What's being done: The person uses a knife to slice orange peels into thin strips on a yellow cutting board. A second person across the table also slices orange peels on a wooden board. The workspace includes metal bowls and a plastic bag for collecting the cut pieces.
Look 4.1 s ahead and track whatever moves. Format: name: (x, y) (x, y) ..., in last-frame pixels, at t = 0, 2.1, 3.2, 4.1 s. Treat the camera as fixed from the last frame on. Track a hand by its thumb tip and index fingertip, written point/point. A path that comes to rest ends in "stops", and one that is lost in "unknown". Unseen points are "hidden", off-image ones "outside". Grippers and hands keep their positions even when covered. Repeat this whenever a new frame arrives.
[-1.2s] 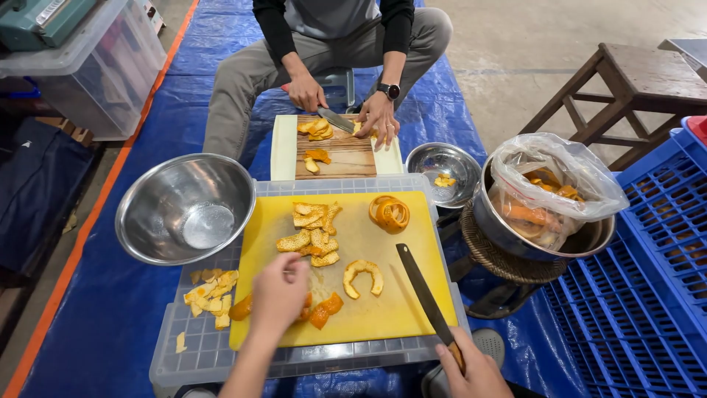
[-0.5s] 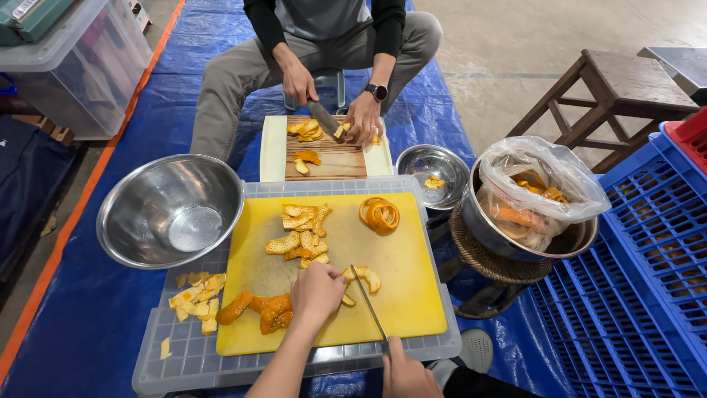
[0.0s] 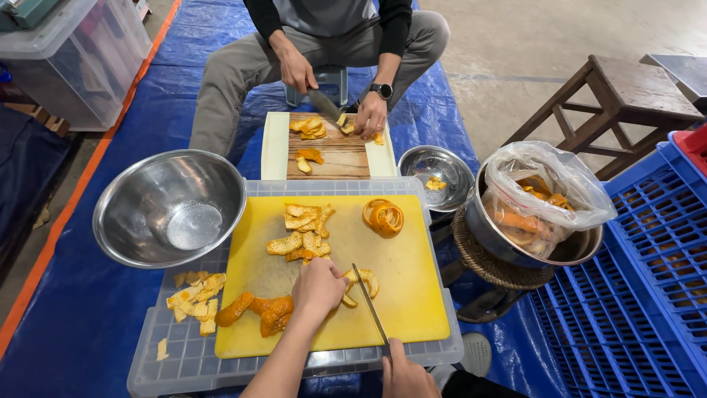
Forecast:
kitchen knife with wooden handle: (373, 313) (357, 310) (345, 316) (337, 325)
oblong orange peel strip: (234, 308) (248, 304) (302, 296) (302, 296)
curved orange peel piece: (268, 305) (356, 272) (387, 254) (387, 254)
lobed orange peel chunk: (275, 321) (370, 290) (404, 283) (404, 283)
pale crescent peel piece: (348, 286) (384, 254) stops
pale crescent peel piece: (371, 281) (412, 258) stops
left hand: (347, 279)/(342, 286) (258, 310)/(254, 306) (294, 309)/(302, 300) (310, 303)/(309, 299)
right hand: (383, 358)/(389, 350) (368, 348)/(369, 344) (359, 357)/(352, 344) (352, 366)/(350, 330)

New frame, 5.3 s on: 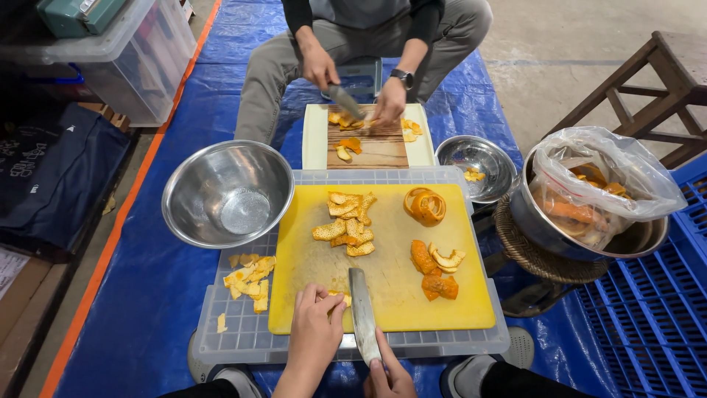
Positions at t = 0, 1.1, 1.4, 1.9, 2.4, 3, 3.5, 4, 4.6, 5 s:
kitchen knife with wooden handle: (365, 321) (361, 317) (362, 318) (361, 319) (357, 308) (355, 301) (356, 306) (352, 300) (349, 309) (357, 307)
left hand: (343, 303)/(343, 297) (341, 304)/(343, 301) (338, 304)/(342, 302) (338, 303)/(342, 302) (340, 304)/(343, 302) (332, 305)/(332, 297) (333, 305)/(334, 299) (332, 306)/(335, 301) (332, 307)/(336, 301) (330, 308)/(325, 299)
right hand: (372, 359)/(378, 327) (368, 357)/(375, 325) (370, 359)/(375, 327) (369, 359)/(374, 326) (367, 348)/(371, 315) (362, 340)/(369, 307) (363, 345)/(369, 312) (362, 338)/(367, 306) (362, 347)/(365, 313) (370, 347)/(372, 313)

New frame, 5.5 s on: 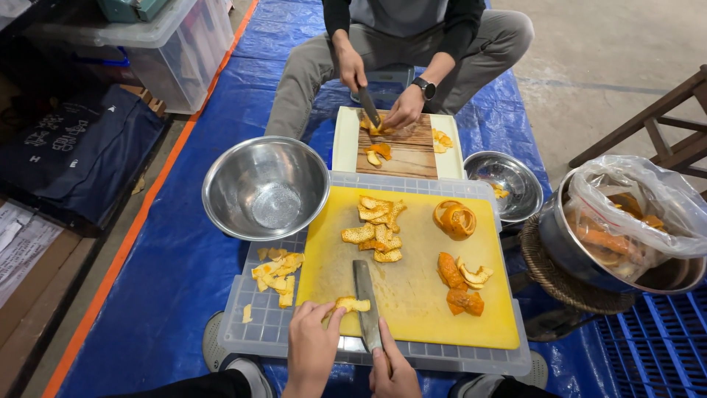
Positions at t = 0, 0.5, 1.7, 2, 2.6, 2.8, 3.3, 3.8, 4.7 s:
kitchen knife with wooden handle: (368, 310) (364, 306) (361, 316) (358, 316) (356, 312) (353, 305) (353, 314) (362, 329) (349, 313)
left hand: (343, 311)/(334, 301) (338, 313)/(339, 310) (338, 314)/(342, 314) (338, 313)/(342, 314) (336, 314)/(341, 313) (336, 313)/(342, 312) (335, 314)/(340, 312) (332, 313)/(336, 312) (340, 306)/(339, 298)
right hand: (378, 352)/(382, 318) (375, 344)/(378, 311) (373, 355)/(375, 320) (371, 356)/(372, 322) (367, 352)/(369, 318) (365, 345)/(368, 311) (369, 354)/(368, 319) (384, 365)/(378, 332) (364, 351)/(364, 317)

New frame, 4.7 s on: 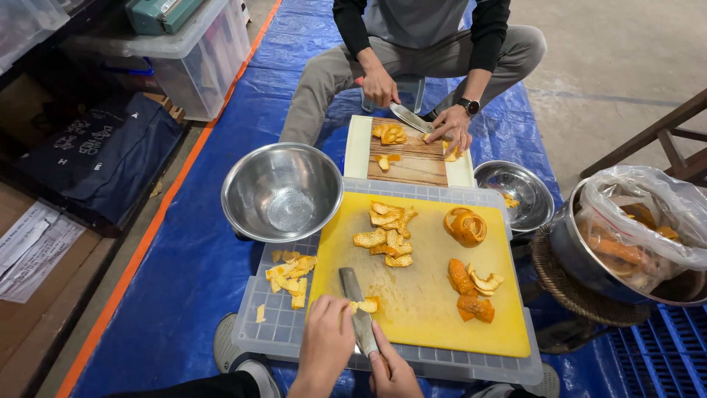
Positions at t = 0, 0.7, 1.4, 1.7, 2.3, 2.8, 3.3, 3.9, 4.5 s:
kitchen knife with wooden handle: (359, 316) (358, 314) (363, 326) (361, 322) (402, 304) (438, 296) (526, 292) (426, 311) (412, 314)
oblong orange peel strip: (366, 305) (364, 306) (364, 301) (363, 303) (363, 303) (380, 257) (372, 260) stops
curved orange peel piece: (458, 274) (458, 274) (458, 274) (458, 274) (458, 274) (458, 274) (456, 264) (380, 306) (369, 304)
left hand: (350, 308)/(350, 301) (340, 316)/(343, 320) (339, 314)/(342, 312) (329, 316)/(335, 318) (343, 304)/(341, 284) (392, 254)/(380, 244) (468, 267)/(446, 249) (368, 318)/(383, 316) (385, 329)/(388, 307)
right hand: (373, 354)/(373, 321) (373, 355)/(373, 320) (386, 364)/(380, 328) (381, 360)/(378, 324) (415, 350)/(418, 312) (449, 344)/(455, 309) (520, 333)/(542, 310) (436, 354)/(442, 319) (426, 360)/(428, 324)

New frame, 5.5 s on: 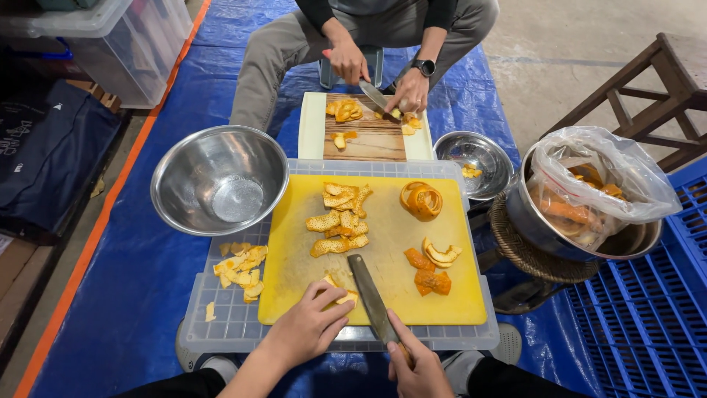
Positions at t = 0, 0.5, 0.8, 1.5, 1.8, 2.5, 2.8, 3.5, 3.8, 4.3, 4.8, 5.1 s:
right hand: (391, 345)/(390, 310) (390, 346)/(388, 311) (387, 343)/(386, 309) (380, 350)/(384, 315) (378, 345)/(382, 311) (376, 347)/(381, 313) (379, 346)/(382, 313) (380, 352)/(386, 326) (381, 350)/(386, 323) (379, 353)/(384, 323) (376, 348)/(381, 318) (374, 346)/(379, 315)

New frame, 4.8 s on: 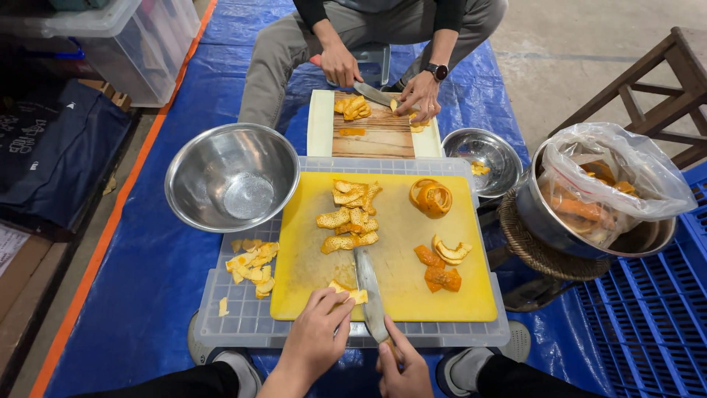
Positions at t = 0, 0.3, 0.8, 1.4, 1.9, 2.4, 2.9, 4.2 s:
kitchen knife with wooden handle: (371, 297) (369, 296) (370, 297) (368, 294) (363, 291) (361, 294) (358, 294) (355, 295)
left hand: (350, 315)/(354, 300) (347, 314)/(353, 299) (345, 303)/(346, 297) (341, 303)/(343, 297) (341, 302)/(343, 297) (339, 301)/(343, 297) (339, 302)/(342, 296) (331, 302)/(335, 298)
right hand: (382, 345)/(386, 315) (380, 344)/(385, 313) (382, 346)/(386, 316) (379, 343)/(384, 313) (375, 340)/(379, 310) (374, 345)/(378, 314) (371, 343)/(374, 313) (367, 343)/(370, 312)

